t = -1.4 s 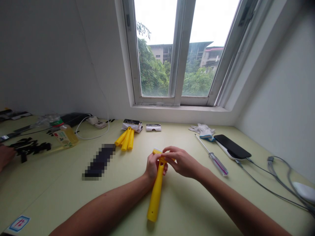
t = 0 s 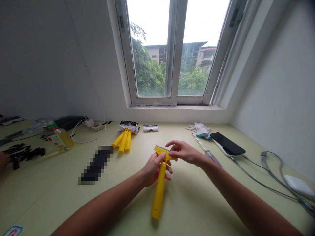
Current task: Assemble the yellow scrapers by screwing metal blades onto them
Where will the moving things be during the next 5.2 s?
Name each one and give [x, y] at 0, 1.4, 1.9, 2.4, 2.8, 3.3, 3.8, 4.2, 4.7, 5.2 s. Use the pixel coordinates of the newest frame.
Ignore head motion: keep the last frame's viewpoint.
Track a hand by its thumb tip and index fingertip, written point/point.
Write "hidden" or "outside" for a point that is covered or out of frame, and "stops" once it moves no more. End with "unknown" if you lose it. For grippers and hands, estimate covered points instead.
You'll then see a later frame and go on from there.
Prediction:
small metal fastener: hidden [178, 149] [180, 151] [166, 159] [167, 159] [168, 159] [168, 160] [166, 161] hidden hidden
left hand: [167, 153]/[168, 156] [162, 156]/[162, 161] [163, 157]/[162, 161] [163, 157]/[164, 162] [163, 158]/[165, 162] [164, 158]/[166, 162] [164, 159]/[165, 163] [162, 158]/[163, 164] [163, 158]/[164, 162] [162, 152]/[159, 146]
right hand: [168, 154]/[165, 148] [181, 148]/[177, 148] [181, 150]/[181, 152] [168, 161]/[169, 162] [171, 161]/[171, 163] [169, 161]/[168, 162] [170, 162]/[170, 164] [170, 163]/[168, 166] [168, 159]/[167, 153] [173, 156]/[171, 155]

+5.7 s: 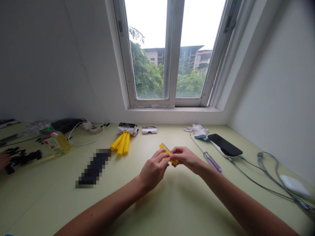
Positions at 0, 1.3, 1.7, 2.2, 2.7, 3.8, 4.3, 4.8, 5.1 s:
yellow scraper with metal blade: [166, 156] [155, 172] [156, 173] [158, 178] [158, 178] [160, 181] [158, 178] [151, 172] [151, 168]
small metal screw: hidden [177, 156] [172, 153] [164, 156] [165, 156] hidden hidden [153, 199] [153, 199]
left hand: [168, 164]/[176, 160] [161, 154]/[160, 156] [164, 155]/[164, 157] [166, 157]/[167, 158] [166, 156]/[166, 158] [170, 163]/[170, 162] [167, 159]/[168, 159] [158, 153]/[157, 154] [156, 152]/[155, 153]
right hand: [170, 158]/[171, 156] [180, 156]/[180, 160] [176, 155]/[173, 156] [169, 155]/[166, 157] [169, 155]/[167, 156] [169, 161]/[171, 156] [172, 153]/[168, 153] [169, 199]/[162, 183] [157, 222]/[145, 226]

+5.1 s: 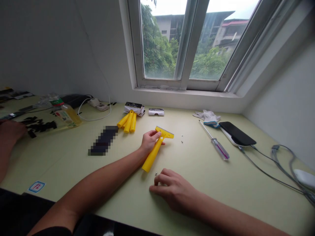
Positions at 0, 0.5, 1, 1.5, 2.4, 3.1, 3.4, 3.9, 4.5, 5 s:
yellow scraper with metal blade: [157, 147] [147, 141] [145, 138] [152, 144] [170, 156] [170, 156] [171, 156] [171, 155] [169, 157] [164, 153]
small metal screw: [156, 174] [147, 168] [141, 171] [162, 146] [178, 134] [177, 135] [179, 135] [179, 134] hidden hidden
left hand: [163, 134]/[161, 135] [154, 125]/[152, 127] [151, 123]/[149, 124] [160, 129]/[159, 129] [178, 136]/[178, 136] [179, 137]/[179, 137] [180, 137]/[180, 136] [180, 137]/[181, 135] [180, 138]/[180, 139] [172, 136]/[171, 137]
right hand: [161, 193]/[149, 194] [152, 168]/[151, 171] [145, 175]/[142, 167] [165, 148]/[163, 150] [183, 134]/[178, 135] [181, 135]/[178, 136] [182, 134]/[180, 136] [182, 135]/[182, 133] [180, 138]/[178, 137] [207, 140]/[210, 135]

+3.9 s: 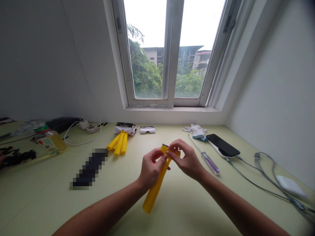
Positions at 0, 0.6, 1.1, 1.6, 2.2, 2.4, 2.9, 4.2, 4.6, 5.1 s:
yellow scraper with metal blade: [160, 176] [160, 178] [155, 173] [151, 172] [152, 174] stops
screwdriver with clear purple handle: [203, 154] [203, 154] [203, 153] [196, 135] [200, 140] [195, 143] [190, 146] [191, 142] [191, 140] [189, 140]
small metal screw: [167, 151] hidden hidden hidden hidden hidden [159, 153] [159, 156] [160, 156] [160, 153]
left hand: [168, 156]/[169, 152] [168, 156]/[170, 157] [162, 154]/[162, 155] [158, 152]/[157, 154] [159, 154]/[159, 155] [159, 154]/[159, 155] [159, 154]/[159, 155] [159, 155]/[160, 156] stops
right hand: [170, 152]/[170, 151] [168, 156]/[167, 155] [197, 154]/[199, 148] [197, 144]/[191, 134] [191, 138]/[195, 142] [186, 142]/[189, 146] [182, 145]/[185, 148] [186, 140]/[187, 143] [188, 135]/[190, 140] [189, 132]/[188, 139]

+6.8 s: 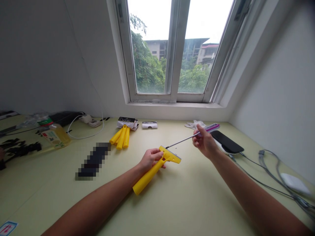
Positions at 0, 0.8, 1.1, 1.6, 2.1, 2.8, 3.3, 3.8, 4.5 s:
screwdriver with clear purple handle: [197, 134] [193, 137] [194, 137] [208, 135] [177, 156] [177, 154] [177, 155] [177, 154] [176, 152]
left hand: [165, 153]/[166, 154] [166, 154]/[166, 156] [166, 154]/[166, 155] [167, 154]/[167, 155] [167, 159]/[167, 157] [170, 161]/[169, 159] [170, 165]/[170, 161] [169, 161]/[169, 159] [170, 159]/[170, 157]
right hand: [197, 125]/[196, 133] [193, 128]/[192, 136] [194, 127]/[193, 135] [193, 138]/[195, 138] [169, 161]/[164, 157] [172, 158]/[169, 158] [172, 158]/[168, 156] [172, 157]/[169, 156] [170, 155]/[172, 157]

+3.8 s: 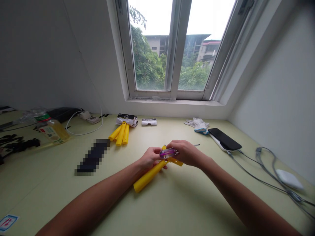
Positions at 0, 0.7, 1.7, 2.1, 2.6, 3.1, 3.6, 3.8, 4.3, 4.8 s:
screwdriver with clear purple handle: [176, 151] [175, 148] [178, 142] [214, 130] [196, 135] stops
left hand: [168, 157]/[168, 155] [169, 155]/[169, 154] [169, 154]/[167, 155] [169, 153]/[167, 154] stops
right hand: [171, 154]/[168, 152] [169, 151]/[171, 154] [171, 144]/[176, 147] [209, 129]/[205, 128] [190, 136]/[188, 137] stops

